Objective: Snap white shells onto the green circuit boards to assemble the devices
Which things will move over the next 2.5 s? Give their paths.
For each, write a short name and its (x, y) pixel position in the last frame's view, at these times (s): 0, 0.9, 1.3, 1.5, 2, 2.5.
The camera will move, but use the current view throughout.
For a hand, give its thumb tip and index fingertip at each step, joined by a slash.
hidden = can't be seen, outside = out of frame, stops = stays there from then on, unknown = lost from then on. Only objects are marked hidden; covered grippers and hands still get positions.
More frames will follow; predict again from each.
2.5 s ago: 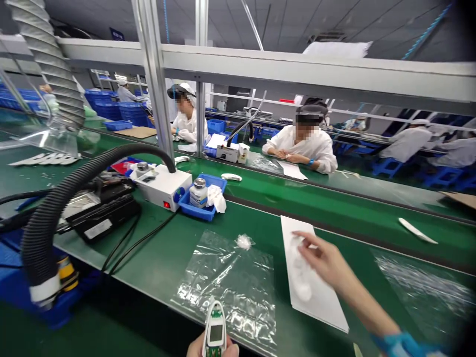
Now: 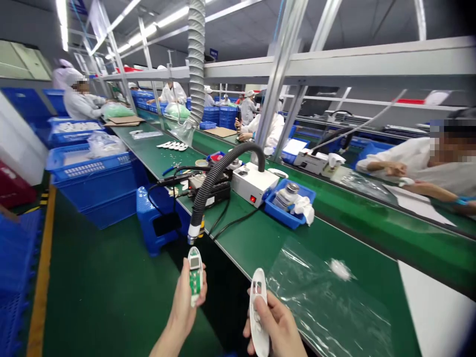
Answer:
device body with green circuit board: (195, 276) (166, 270) (165, 277) (172, 277) (171, 276) (200, 306)
white front shell with buttons: (259, 311) (185, 266) (185, 272) (190, 274) (189, 272) (231, 311)
left hand: (194, 260)/(207, 270) (162, 253)/(176, 264) (158, 260)/(174, 273) (167, 258)/(180, 273) (167, 256)/(181, 269) (198, 283)/(213, 300)
right hand: (257, 296)/(247, 296) (190, 247)/(181, 268) (192, 251)/(180, 275) (195, 253)/(185, 275) (195, 252)/(184, 272) (240, 293)/(220, 304)

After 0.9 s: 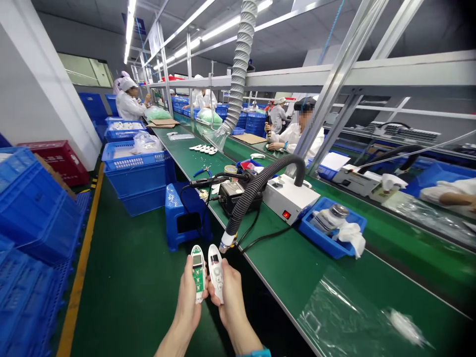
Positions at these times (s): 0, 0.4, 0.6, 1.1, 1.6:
device body with green circuit board: (198, 274) (197, 281) (203, 282) (203, 281) (230, 322)
white front shell with buttons: (216, 274) (216, 280) (221, 283) (219, 281) (267, 339)
left hand: (195, 255)/(207, 269) (192, 262)/(205, 278) (199, 261)/(210, 279) (200, 260)/(211, 276) (230, 296)/(243, 318)
right hand: (222, 254)/(212, 274) (224, 260)/(210, 281) (227, 263)/(215, 283) (227, 261)/(213, 279) (278, 322)/(253, 327)

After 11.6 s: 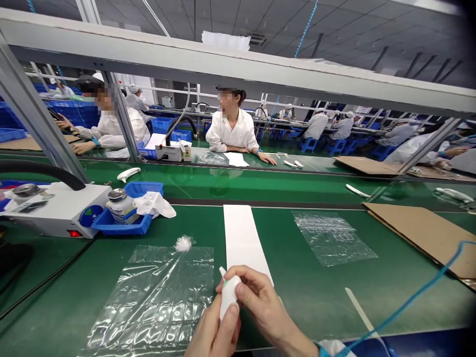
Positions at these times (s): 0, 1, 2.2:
device body with green circuit board: (227, 296) (218, 276) (201, 314)
white front shell with buttons: (231, 296) (224, 276) (204, 311)
right hand: (236, 283)/(225, 279) (242, 235)/(244, 241) (206, 279)/(207, 293)

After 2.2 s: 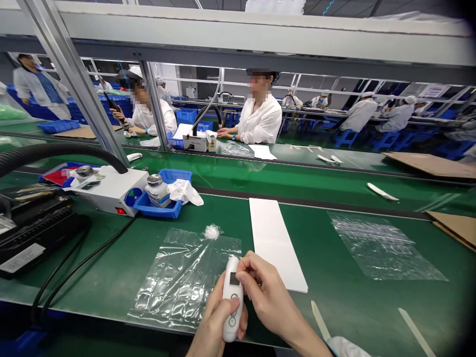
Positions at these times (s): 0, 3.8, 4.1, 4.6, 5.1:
device body with green circuit board: (231, 299) (340, 181) stops
white front shell with buttons: (234, 297) (340, 178) stops
empty clear plastic sheet: (190, 278) (194, 263) (204, 232) (211, 210) (215, 247)
small wad of film scraps: (212, 232) (212, 232) (212, 232) (202, 200) hidden
left hand: (239, 289)/(236, 269) (121, 281)/(153, 284) (215, 252)/(218, 222) (197, 195)/(200, 195) (222, 260)/(223, 259)
right hand: (240, 269)/(242, 283) (293, 243)/(297, 252) (287, 246)/(293, 254) (301, 244)/(297, 250) (265, 257)/(263, 267)

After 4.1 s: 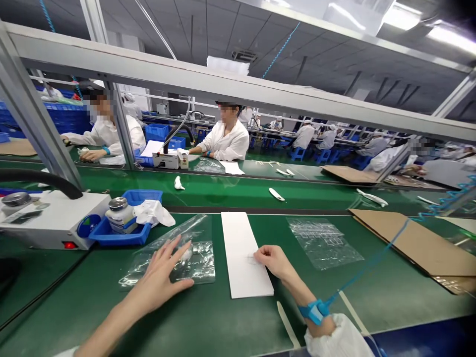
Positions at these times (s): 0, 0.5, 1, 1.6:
empty clear plastic sheet: (175, 255) (182, 230) (186, 271) (179, 212)
small wad of film scraps: (187, 254) (172, 221) hidden hidden
left hand: (187, 275)/(190, 242) (167, 216)/(170, 216) (194, 281)/(195, 280) (156, 221)/(163, 222)
right hand: (254, 255)/(259, 262) (263, 251)/(262, 257) (233, 268)/(232, 279) (214, 259)/(211, 260)

